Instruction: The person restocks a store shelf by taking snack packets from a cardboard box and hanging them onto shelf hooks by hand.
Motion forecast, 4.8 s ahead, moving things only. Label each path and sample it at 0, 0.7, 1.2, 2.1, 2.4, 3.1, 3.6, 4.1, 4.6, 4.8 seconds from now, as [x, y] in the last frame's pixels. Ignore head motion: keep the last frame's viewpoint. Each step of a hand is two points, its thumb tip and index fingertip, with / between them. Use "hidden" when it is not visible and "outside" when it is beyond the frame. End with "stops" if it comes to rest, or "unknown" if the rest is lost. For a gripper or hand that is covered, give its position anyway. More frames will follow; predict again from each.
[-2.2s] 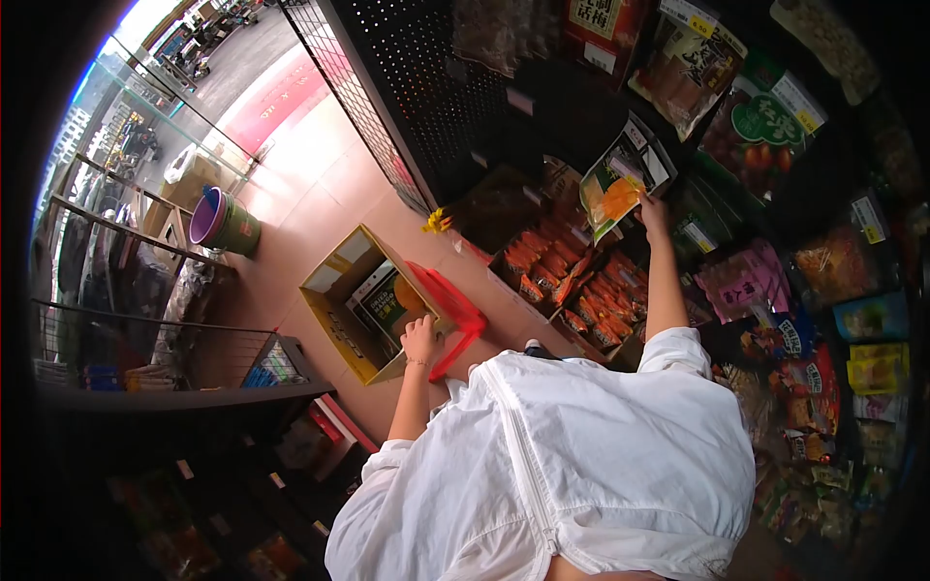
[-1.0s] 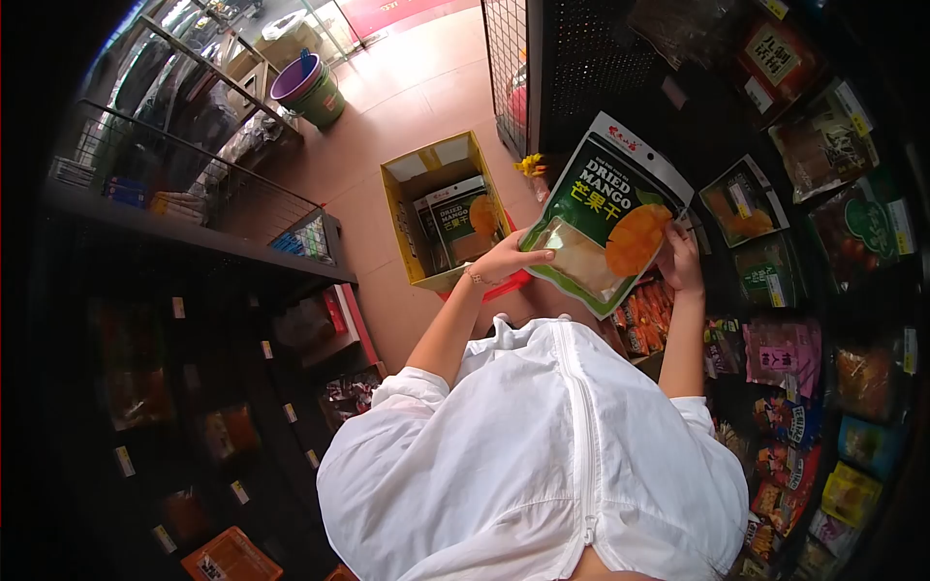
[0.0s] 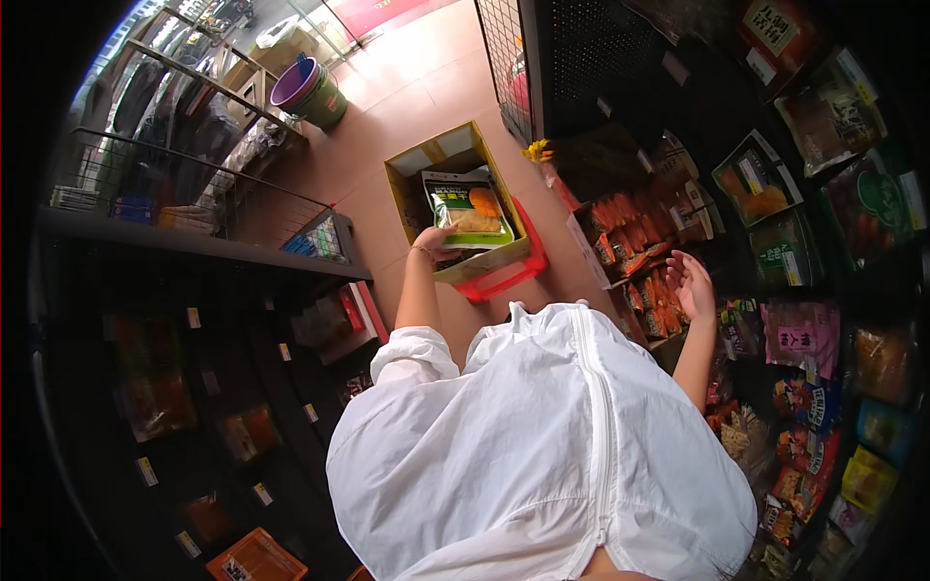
green dried mango packet: [757, 180] [757, 180] [757, 180] [757, 179] [755, 178] [728, 191] [720, 205] [714, 207] [639, 208] [604, 188]
left hand: [458, 224]/[456, 231] [519, 261]/[509, 248] [509, 253]/[505, 248] [510, 253]/[503, 248] [508, 253]/[503, 249] [509, 252]/[502, 248] [509, 252]/[503, 248] [509, 252]/[503, 249] [531, 243]/[507, 216] [551, 251]/[550, 234]
right hand: [686, 260]/[677, 253] [749, 263]/[740, 275] [752, 245]/[744, 258] [770, 202]/[791, 211] [771, 197]/[777, 206] [769, 209]/[759, 205] [762, 214]/[750, 209] [753, 226]/[743, 221] [684, 209]/[669, 210] [666, 186]/[647, 181]

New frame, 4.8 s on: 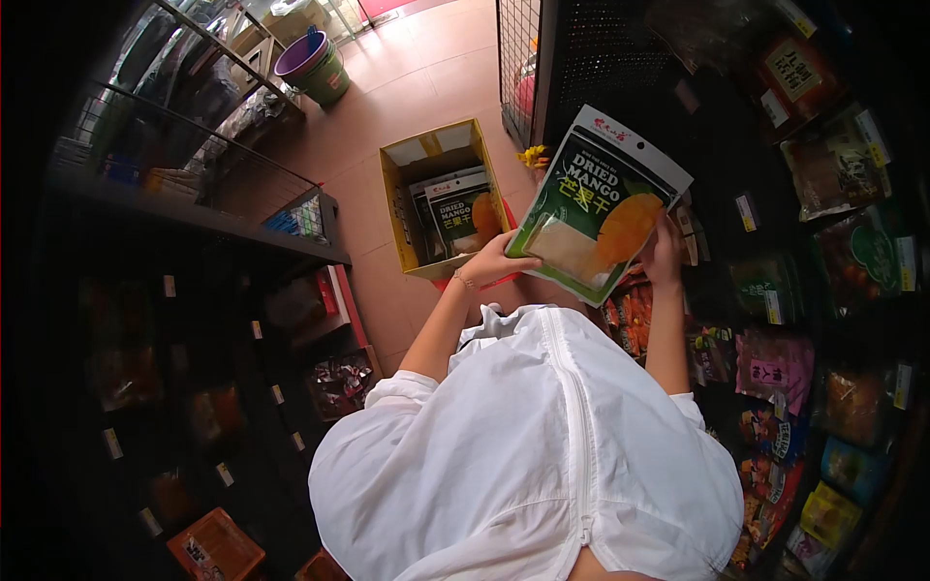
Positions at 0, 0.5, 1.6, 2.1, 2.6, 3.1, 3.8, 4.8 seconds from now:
green dried mango packet: [599, 205] [445, 182] [462, 203] stops
green raisin packet: [764, 288] [764, 288] [764, 288] [764, 288] [764, 288] [764, 288] [764, 288] [731, 322]
left hand: [539, 263]/[539, 244] [425, 234]/[428, 233] [394, 221]/[394, 225] [450, 241]/[445, 233] [498, 243]/[498, 238] [476, 257]/[477, 251] [534, 324]/[536, 318] [586, 319]/[587, 319]
right hand: [662, 213]/[644, 205] [601, 229]/[587, 227] [635, 282]/[625, 274] [627, 296]/[619, 287] [670, 394]/[668, 384] [671, 349]/[666, 340] [773, 335]/[785, 331] [765, 339]/[756, 337]

